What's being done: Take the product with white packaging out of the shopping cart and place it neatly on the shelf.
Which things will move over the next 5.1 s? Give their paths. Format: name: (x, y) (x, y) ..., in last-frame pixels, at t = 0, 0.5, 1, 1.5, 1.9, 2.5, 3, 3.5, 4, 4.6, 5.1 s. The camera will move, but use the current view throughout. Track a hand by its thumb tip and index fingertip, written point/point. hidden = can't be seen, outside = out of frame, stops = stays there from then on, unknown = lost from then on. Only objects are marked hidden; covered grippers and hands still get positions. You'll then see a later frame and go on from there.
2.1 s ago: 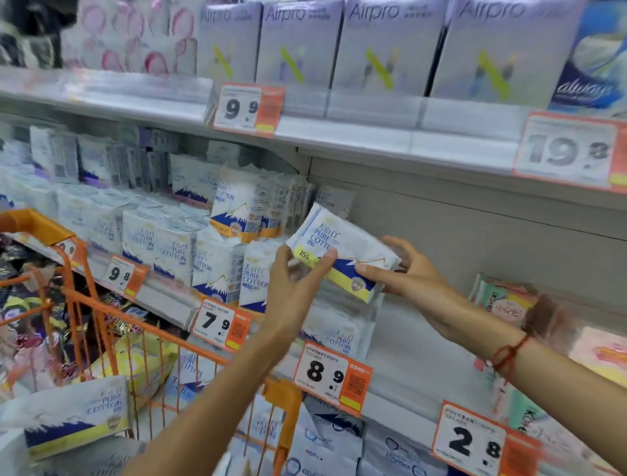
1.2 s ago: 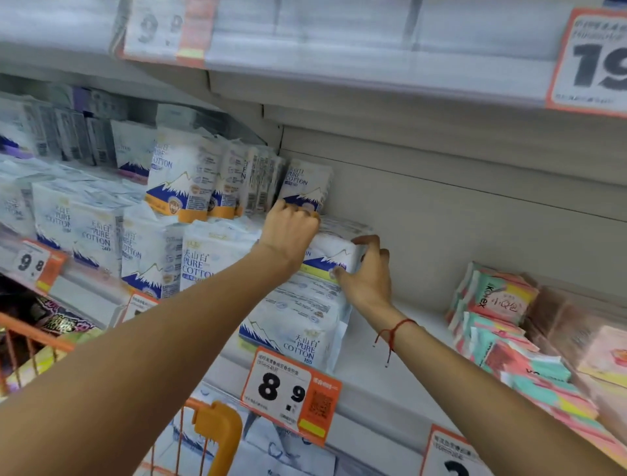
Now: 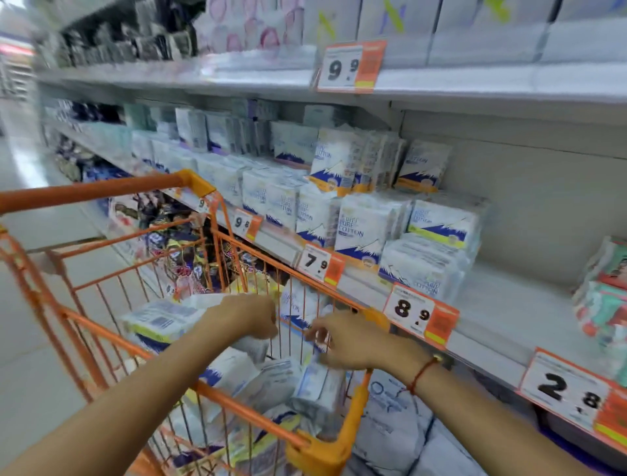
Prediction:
white pad pack with blue mountain and yellow stripe: (318, 385) (309, 364) (330, 319) (326, 323) (329, 316) (431, 213) (491, 243) (505, 263) (462, 222) (433, 228) (446, 232)
white pad pack with blue mountain and yellow stripe: (223, 378) (223, 378) (223, 378) (228, 381) (229, 371) (367, 240) (385, 243) (405, 240) (363, 224) (366, 228) (387, 230)
left hand: (275, 329)/(269, 328) (285, 383)/(303, 350) (329, 357)/(328, 289) (219, 391)/(248, 352) (197, 394)/(235, 335) (394, 270)/(342, 218) (403, 266)/(355, 227) (427, 263)/(374, 217) (384, 240)/(333, 216) (390, 243)/(340, 216) (409, 250)/(362, 214)
right hand: (315, 357)/(304, 338) (309, 382)/(321, 354) (317, 308)/(318, 302) (319, 310)/(332, 298) (331, 304)/(334, 302) (446, 238)/(443, 221) (535, 225)/(500, 228) (539, 243)/(517, 247) (454, 217)/(477, 192) (446, 237)/(441, 200) (457, 191)/(458, 179)

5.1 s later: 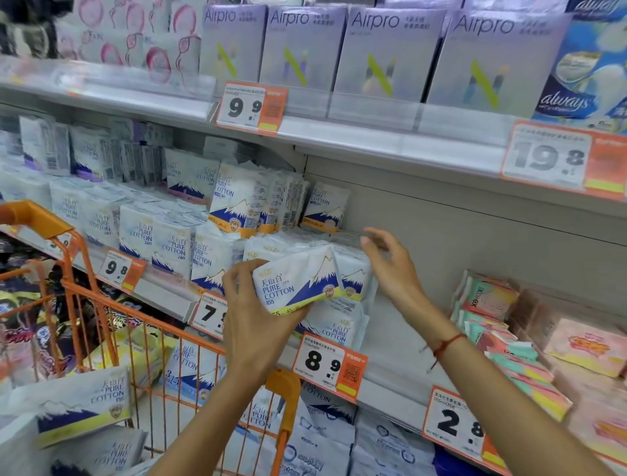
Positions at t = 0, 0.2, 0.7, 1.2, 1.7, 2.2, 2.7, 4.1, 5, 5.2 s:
white pad pack with blue mountain and yellow stripe: (297, 281) (319, 287) (364, 257) (337, 282) stops
white pad pack with blue mountain and yellow stripe: outside outside outside outside outside outside outside outside (195, 395) (266, 313)
white pad pack with blue mountain and yellow stripe: (73, 405) (73, 405) (73, 405) (73, 405) (73, 405) (73, 405) (73, 405) (101, 416) (111, 333) (139, 298)
left hand: (319, 300)/(269, 261) (338, 312)/(293, 263) (339, 260)/(321, 213) (316, 281)/(309, 245) (306, 278)/(299, 271) (306, 284)/(300, 277) (202, 311)/(226, 303) (78, 430)/(90, 375) (143, 319)/(97, 311) (162, 275)/(116, 262)
right hand: (360, 237)/(360, 225) (327, 279)/(331, 269) (365, 271)/(392, 254) (351, 296)/(372, 280) (344, 320)/(369, 285) (345, 321)/(370, 284) (337, 312)/(331, 309) outside/(176, 441) (228, 371)/(223, 344) (312, 309)/(284, 311)

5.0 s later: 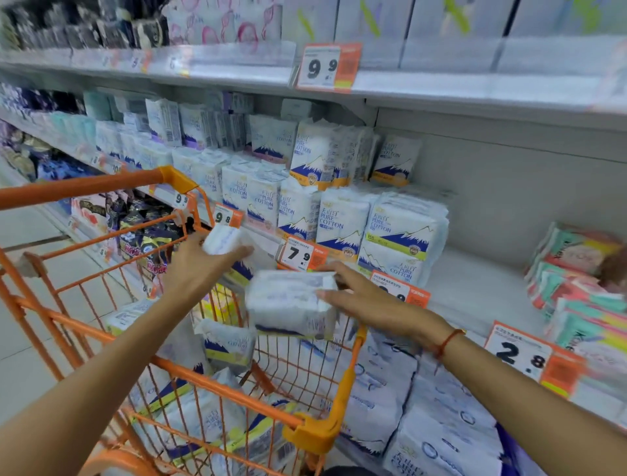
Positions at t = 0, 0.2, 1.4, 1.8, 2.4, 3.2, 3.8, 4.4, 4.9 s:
white pad pack with blue mountain and yellow stripe: (291, 304) (341, 251) (489, 253) (462, 252) (469, 242) (465, 242) (476, 240) stops
white pad pack with blue mountain and yellow stripe: (235, 255) (254, 228) (453, 280) (459, 285) (448, 277) (451, 282) (457, 283) (491, 280) (488, 274)
left hand: (254, 247)/(223, 242) (269, 212)/(234, 205) (456, 270)/(431, 250) (457, 274)/(440, 260) (443, 266)/(431, 252) (443, 270)/(428, 256) (458, 268)/(440, 257) (459, 237)/(493, 226) (466, 260)/(470, 256)
right hand: (315, 287)/(310, 269) (381, 247)/(356, 248) (481, 251)/(513, 243) (474, 260)/(476, 237) (480, 246)/(476, 226) (489, 254)/(463, 241) (488, 223)/(470, 234) (503, 293)/(502, 257) (518, 273)/(527, 275)

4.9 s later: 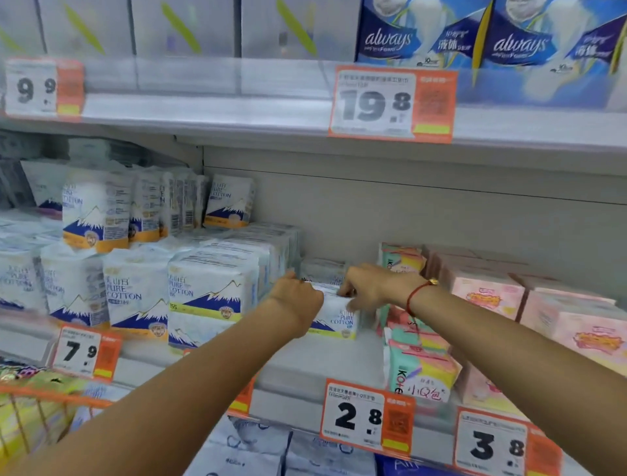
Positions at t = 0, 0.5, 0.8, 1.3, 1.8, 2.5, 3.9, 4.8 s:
white pad pack with blue mountain and yellow stripe: (331, 312) (327, 292) (328, 289) (329, 290) (326, 289) (326, 289) (326, 289) hidden
white pad pack with blue mountain and yellow stripe: hidden hidden hidden hidden hidden outside (179, 327) (309, 304)
white pad pack with blue mountain and yellow stripe: hidden hidden hidden hidden hidden outside (38, 278) (240, 256)
left hand: (301, 305)/(307, 297) (305, 282)/(313, 272) (303, 276)/(313, 269) (310, 282)/(316, 272) (139, 436)/(169, 415) outside (42, 242)/(35, 250) (269, 233)/(259, 209)
right hand: (353, 306)/(360, 306) (348, 284)/(336, 280) (343, 280)/(333, 275) (346, 293)/(329, 271) (202, 453)/(187, 448) outside (186, 296)/(197, 267) (329, 342)/(327, 321)

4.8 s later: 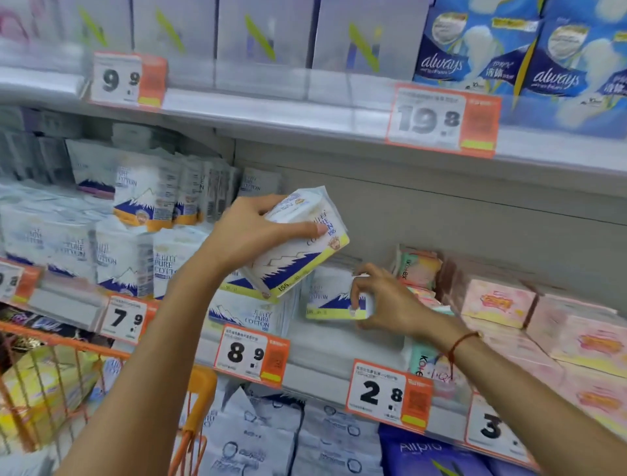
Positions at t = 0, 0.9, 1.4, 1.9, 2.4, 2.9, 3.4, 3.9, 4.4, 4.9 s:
white pad pack with blue mountain and yellow stripe: (338, 293) (334, 295) (341, 312) hidden hidden hidden hidden hidden hidden hidden
white pad pack with blue mountain and yellow stripe: (294, 242) (276, 248) (337, 272) (345, 307) (343, 310) (336, 308) (327, 312) stops
white pad pack with blue mountain and yellow stripe: outside outside outside outside outside outside outside outside outside (61, 422)
left hand: (322, 224)/(310, 203) (304, 229)/(294, 216) (377, 273)/(345, 231) (315, 298)/(336, 290) (321, 311)/(324, 301) (318, 312)/(326, 293) (97, 368)/(123, 357) outside outside outside
right hand: (354, 329)/(354, 310) (339, 297)/(335, 281) (371, 295)/(344, 244) (354, 330)/(365, 299) (348, 310)/(343, 287) (349, 314)/(341, 277) (186, 388)/(167, 392) outside outside/(62, 374) (59, 398)/(127, 333)

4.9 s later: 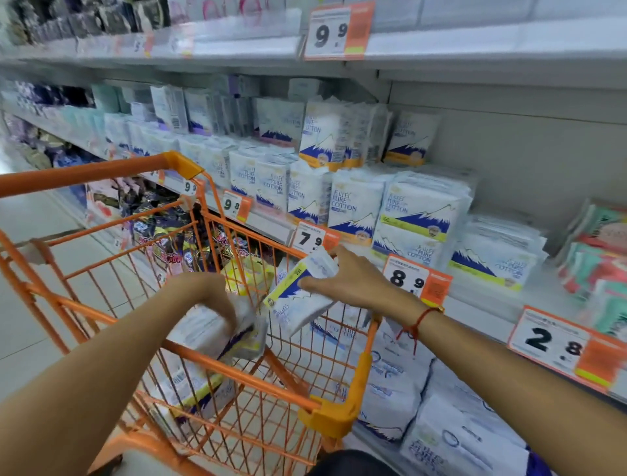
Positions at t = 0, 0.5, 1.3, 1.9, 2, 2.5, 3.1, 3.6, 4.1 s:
white pad pack with blue mountain and yellow stripe: (302, 292) (440, 214) (597, 206) (512, 273) (505, 276) (486, 268) (488, 286) stops
white pad pack with blue mountain and yellow stripe: (214, 329) (352, 201) (447, 191) (423, 200) (418, 199) (429, 197) (597, 248) (558, 181) (504, 196)
left hand: (239, 333)/(219, 295) (363, 191)/(335, 171) (417, 184)/(398, 177) (408, 193)/(390, 192) (404, 190)/(387, 191) (409, 188)/(406, 191) (575, 278)/(564, 216) (471, 189)/(458, 197) (468, 189)/(457, 192)
right hand: (297, 277)/(323, 246) (456, 184)/(440, 206) (585, 189)/outside (487, 272)/(483, 223) (502, 274)/(482, 234) (475, 270)/(469, 242) (584, 304)/(539, 214) (560, 197)/(573, 184) (518, 213)/(527, 185)

